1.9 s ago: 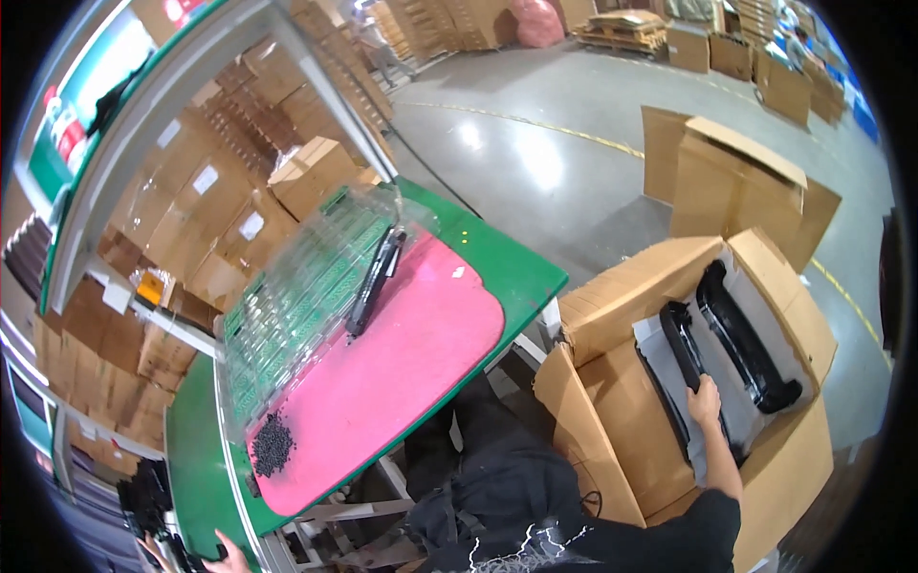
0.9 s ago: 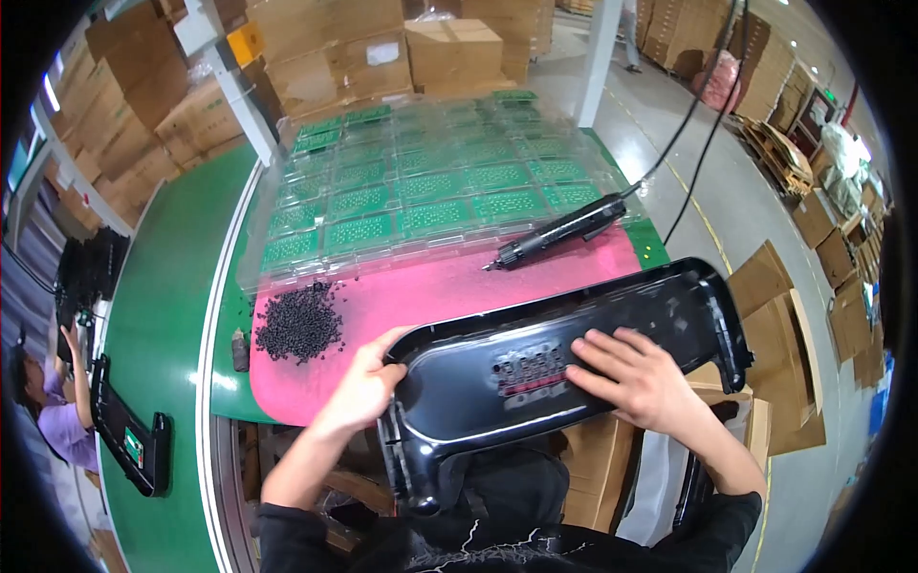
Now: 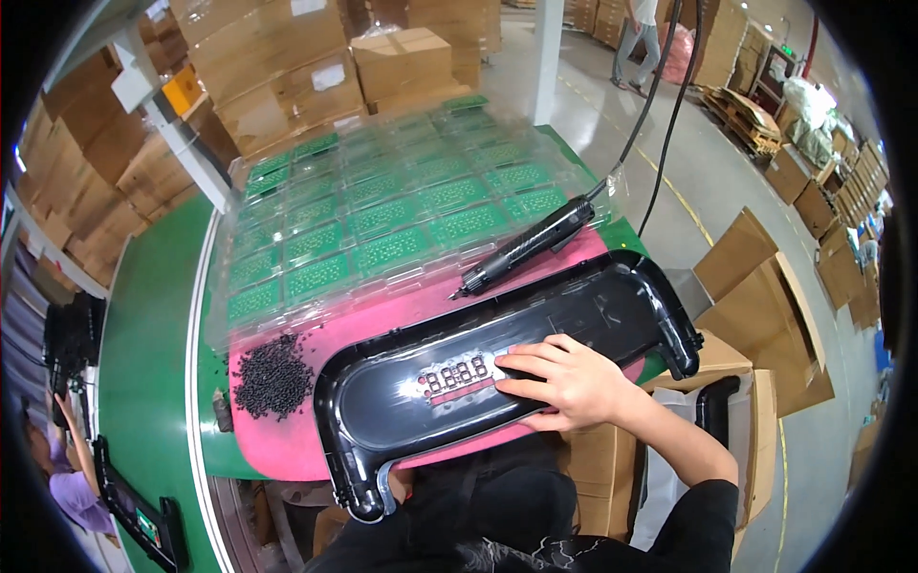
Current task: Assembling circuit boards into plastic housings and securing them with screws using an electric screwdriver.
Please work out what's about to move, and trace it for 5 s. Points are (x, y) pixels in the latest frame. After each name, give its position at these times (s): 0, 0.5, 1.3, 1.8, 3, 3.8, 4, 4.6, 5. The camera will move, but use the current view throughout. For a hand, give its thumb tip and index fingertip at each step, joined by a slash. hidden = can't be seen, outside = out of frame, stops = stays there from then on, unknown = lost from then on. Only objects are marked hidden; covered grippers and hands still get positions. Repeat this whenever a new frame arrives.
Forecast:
black plastic housing: (495, 365) (449, 389) stops
green circuit board: (316, 146) (316, 146) (296, 166) (400, 301) (435, 360) (434, 366) stops
black electric screwdriver: (528, 246) (528, 246) (528, 246) (528, 246) (528, 246) (528, 246) (528, 246) (479, 229) (462, 267)
left hand: (410, 515)/(412, 526) (401, 503)/(409, 510) (352, 510)/(341, 487) (366, 336)/(347, 264) (406, 403)/(400, 350) (408, 403)/(397, 351) (385, 377)/(373, 340) (296, 358)/(300, 352) (311, 334)/(311, 326)
right hand: (529, 419)/(507, 382) (400, 265)/(391, 244) (319, 165)/(297, 151) (451, 282)/(446, 249) (483, 380)/(465, 325) (488, 381)/(467, 325) (498, 371)/(479, 302) (505, 175)/(509, 156) (556, 180)/(482, 193)

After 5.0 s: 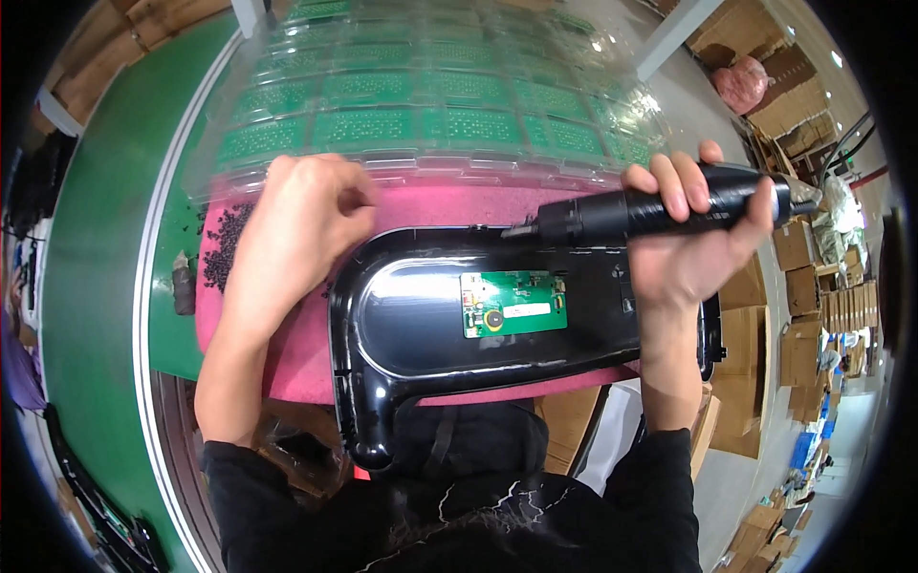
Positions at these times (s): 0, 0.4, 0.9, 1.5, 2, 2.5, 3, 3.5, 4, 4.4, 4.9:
black electric screwdriver: (653, 209) (656, 281) (673, 316) (683, 335) (674, 340) (701, 284) (692, 251) (680, 244) (683, 288) (664, 310) (653, 265)
small black screws: hidden (486, 285) (496, 309) (508, 296) (504, 310) hidden hidden hidden hidden (501, 304) hidden
left hand: (361, 214)/(364, 202) (470, 296)/(479, 264) (473, 299)/(478, 283) (489, 307)/(485, 290) (488, 316)/(486, 293) (475, 303)/(477, 283) (486, 353)/(476, 329) (466, 349)/(454, 335) (481, 336)/(477, 317) (482, 318)/(482, 292) (460, 273)/(462, 260)
right hand: (776, 189)/(721, 153) (815, 299)/(763, 245) (824, 368)/(761, 288) (813, 429)/(805, 333) (794, 439)/(786, 345) (818, 322)/(731, 238) (764, 248)/(670, 214) (736, 241)/(645, 209) (806, 313)/(724, 257) (824, 365)/(766, 286) (789, 284)/(654, 211)

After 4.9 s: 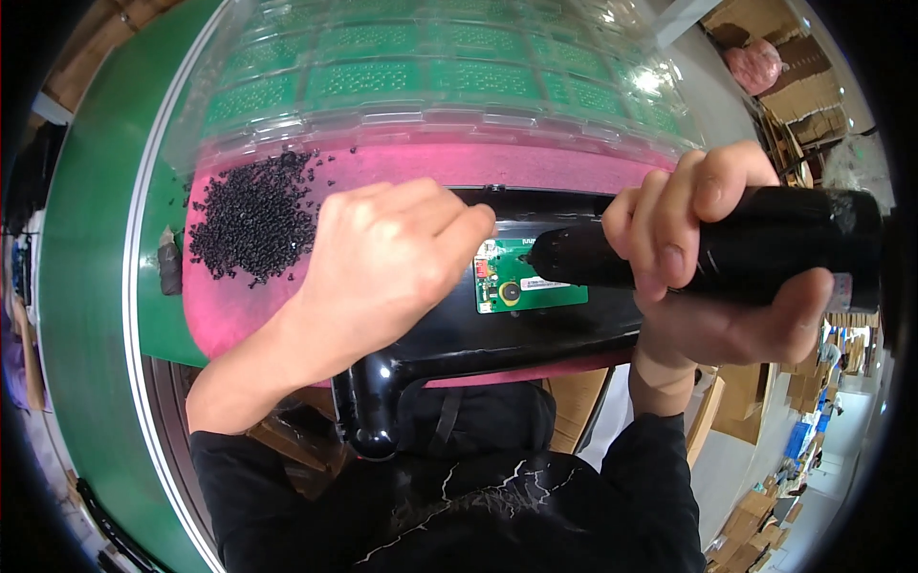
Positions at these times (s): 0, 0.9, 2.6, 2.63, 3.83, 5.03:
black plastic housing: (509, 327) (509, 327) (509, 327) (509, 327) (525, 316) (522, 307)
black electric screwdriver: (703, 248) (668, 204) (667, 286) (667, 283) (745, 286) (691, 181)
left hand: (470, 241)/(473, 226) (461, 252)/(462, 236) (496, 261)/(503, 242) (492, 261)/(496, 243) (460, 275)/(469, 220) (432, 223)/(435, 193)
right hand: (848, 293)/(708, 185) (698, 246)/(566, 148) (731, 452)/(606, 278) (734, 443)/(606, 276) (816, 325)/(731, 248) (759, 160)/(741, 154)

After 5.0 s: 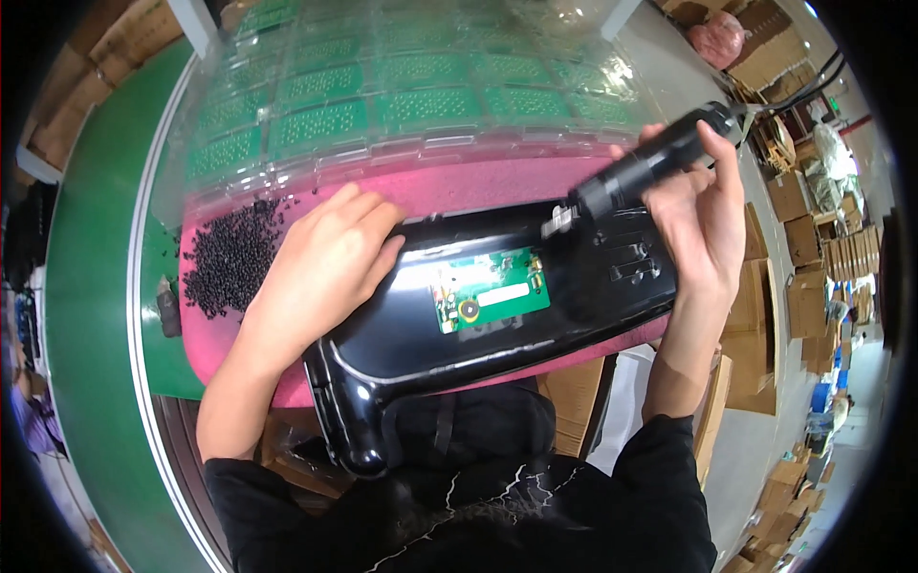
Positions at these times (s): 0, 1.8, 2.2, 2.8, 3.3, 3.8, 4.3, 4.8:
black plastic housing: (495, 315) hidden hidden hidden hidden hidden (94, 460) (94, 460)
black electric screwdriver: (645, 166) (612, 156) stops
white foam sheet: (621, 404) (616, 411) (617, 410) (652, 464) outside outside hidden hidden
black plastic housing: hidden hidden hidden (619, 422) (619, 422) (619, 422) (594, 404) (692, 390)
left hand: (392, 246)/(392, 219) (47, 275)/(41, 259) unknown
right hand: (702, 129)/(684, 127) (572, 426)/(604, 425) (612, 423)/(617, 422) (696, 489)/(687, 477) outside outside (579, 429)/(602, 429) (669, 437)/(674, 443)

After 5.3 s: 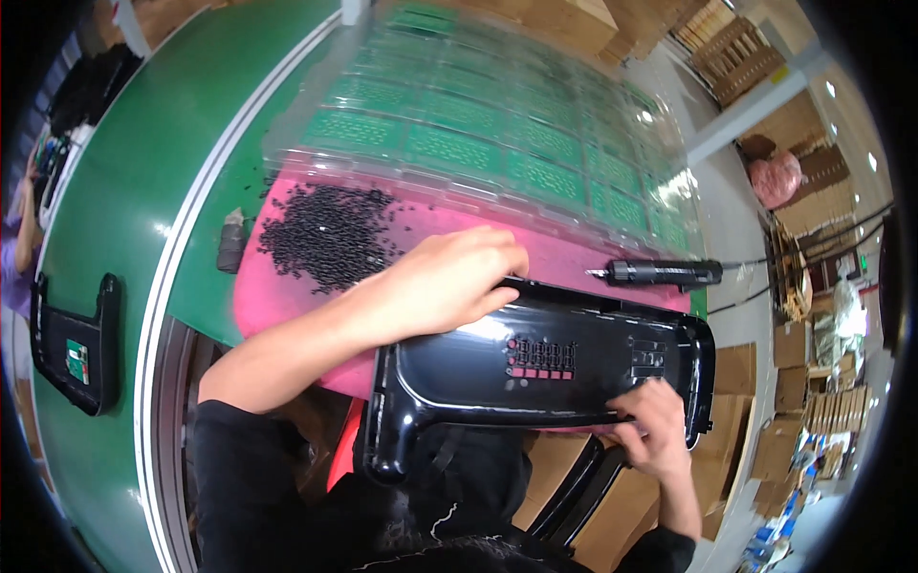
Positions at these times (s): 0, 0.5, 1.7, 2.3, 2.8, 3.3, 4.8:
black electric screwdriver: (660, 272) (660, 272) (660, 272) (660, 272) (660, 272) (660, 272) (645, 236)
black plastic housing: (538, 361) (535, 356) (477, 372) stops
green circuit board: hidden hidden (533, 312) (502, 324) (499, 312) (499, 314) (492, 321)
left hand: (514, 287)/(520, 264) (493, 287)/(512, 275) (468, 320)/(518, 251) (438, 347)/(482, 276) (446, 343)/(477, 282) (446, 345)/(478, 281) (347, 225)/(360, 210)
right hand: (615, 417)/(620, 401) (440, 55)/(445, 38) (605, 323)/(605, 299) (535, 379)/(561, 309) (531, 356)/(544, 295) (534, 357)/(544, 294) (677, 206)/(680, 195)

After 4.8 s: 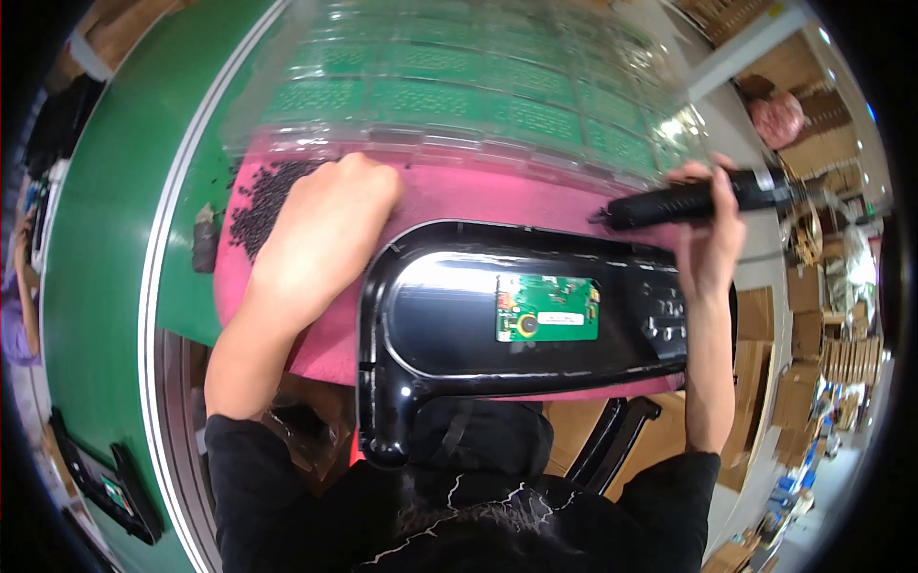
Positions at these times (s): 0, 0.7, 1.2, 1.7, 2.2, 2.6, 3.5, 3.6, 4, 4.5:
black electric screwdriver: (688, 199) (707, 296) (727, 323) (742, 336) (735, 296) (731, 294) (714, 347) (708, 336) (693, 274) (658, 235)
small black screws: hidden (538, 282) (549, 283) hidden hidden hidden (546, 310) (543, 307) hidden hidden
left hand: (358, 221)/(370, 201) (514, 281)/(525, 260) (527, 303)/(533, 274) (526, 307)/(536, 287) (507, 337)/(515, 317) (502, 330)/(501, 315) (528, 317)/(531, 298) (529, 304)/(531, 288) (524, 246)/(499, 243) (509, 268)/(502, 257)
right hand: (725, 170)/(723, 156) (828, 310)/(795, 255) (838, 376)/(817, 308) (824, 395)/(802, 315) (772, 301)/(725, 253) (763, 297)/(716, 247) (812, 422)/(794, 321) (811, 411)/(788, 306) (711, 292)/(663, 229) (619, 277)/(599, 214)

